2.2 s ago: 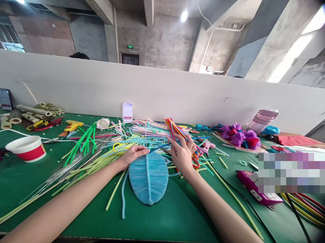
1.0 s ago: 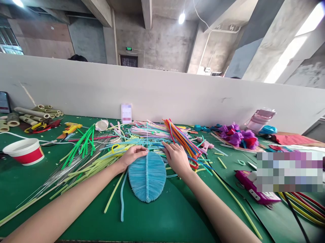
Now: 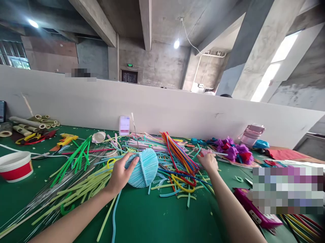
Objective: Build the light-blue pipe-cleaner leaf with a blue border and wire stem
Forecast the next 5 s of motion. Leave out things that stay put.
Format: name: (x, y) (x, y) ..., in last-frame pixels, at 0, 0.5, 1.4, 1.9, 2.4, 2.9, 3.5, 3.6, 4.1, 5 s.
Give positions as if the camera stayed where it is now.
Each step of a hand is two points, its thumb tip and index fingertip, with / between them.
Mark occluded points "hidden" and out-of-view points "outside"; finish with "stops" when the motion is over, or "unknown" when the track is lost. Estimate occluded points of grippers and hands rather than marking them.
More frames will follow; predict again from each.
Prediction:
light-blue pipe-cleaner leaf with wire stem: (143, 168) (143, 169) (145, 169) (147, 172) (147, 172) (143, 167) (139, 161) stops
pink hot glue gun: (206, 154) (218, 128) (171, 158) (170, 160) (172, 160) (182, 146) (182, 146) (183, 145) (183, 147) (182, 149)
left hand: (139, 158)/(137, 159) (137, 159)/(137, 159) (141, 162)/(146, 154) (144, 169)/(149, 166) (144, 169)/(150, 162) (140, 159)/(140, 157) (136, 155)/(135, 155) (136, 155)/(135, 155) (136, 155)/(135, 156) (139, 160)/(135, 161)
right hand: (198, 154)/(208, 154) (208, 136)/(223, 134) (180, 157)/(177, 157) (176, 156)/(176, 160) (175, 158)/(175, 161) (174, 151)/(181, 148) (174, 150)/(179, 156) (176, 150)/(179, 156) (178, 151)/(179, 160) (171, 152)/(181, 147)

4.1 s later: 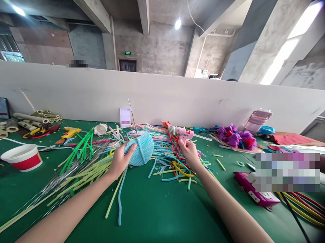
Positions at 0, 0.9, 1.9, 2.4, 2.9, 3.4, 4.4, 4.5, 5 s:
light-blue pipe-cleaner leaf with wire stem: (140, 149) (142, 150) (146, 152) stops
left hand: (136, 144)/(136, 145) (139, 149)/(137, 150) (138, 150)/(136, 148) stops
right hand: (179, 139)/(180, 148) (172, 140)/(182, 135) (176, 139)/(185, 136) (174, 142)/(183, 138) (174, 143)/(182, 138) (175, 142)/(183, 138) (178, 140)/(186, 137) stops

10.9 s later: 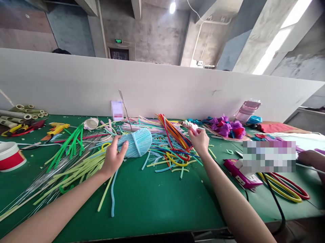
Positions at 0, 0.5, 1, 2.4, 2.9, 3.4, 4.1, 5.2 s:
dark blue pipe cleaner: hidden hidden hidden hidden hidden (162, 116) (157, 132) (156, 132)
pink hot glue gun: (191, 127) (201, 136) hidden (202, 140) stops
left hand: (127, 142)/(124, 141) (128, 142)/(125, 141) (127, 142)/(124, 140) (127, 142)/(124, 140) (124, 139)/(122, 134) (126, 137)/(126, 136) (125, 138)/(128, 137) (127, 138)/(132, 136)
right hand: (190, 130)/(196, 131) (201, 142)/(206, 138) unknown

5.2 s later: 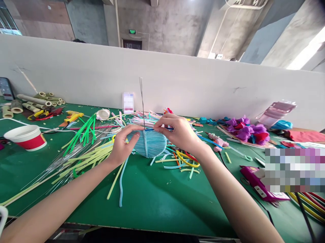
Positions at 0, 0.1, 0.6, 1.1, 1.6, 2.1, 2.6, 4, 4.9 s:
dark blue pipe cleaner: (170, 129) (170, 129) (170, 129) (170, 129) (170, 127) (169, 124) (173, 123) (164, 130) (163, 133)
right hand: (159, 127)/(155, 130) (159, 128)/(154, 130) (159, 127)/(154, 130) (159, 127)/(154, 131) (158, 127)/(154, 127) (161, 125)/(156, 125) (166, 123)/(163, 124) (171, 134)/(164, 131) (170, 139)/(162, 135)

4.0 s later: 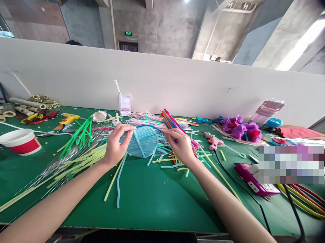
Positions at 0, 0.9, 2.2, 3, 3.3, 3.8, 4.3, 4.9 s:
right hand: (167, 134)/(160, 131) (165, 139)/(157, 135) (164, 139)/(157, 134) (164, 136)/(157, 131) (163, 138)/(157, 134) stops

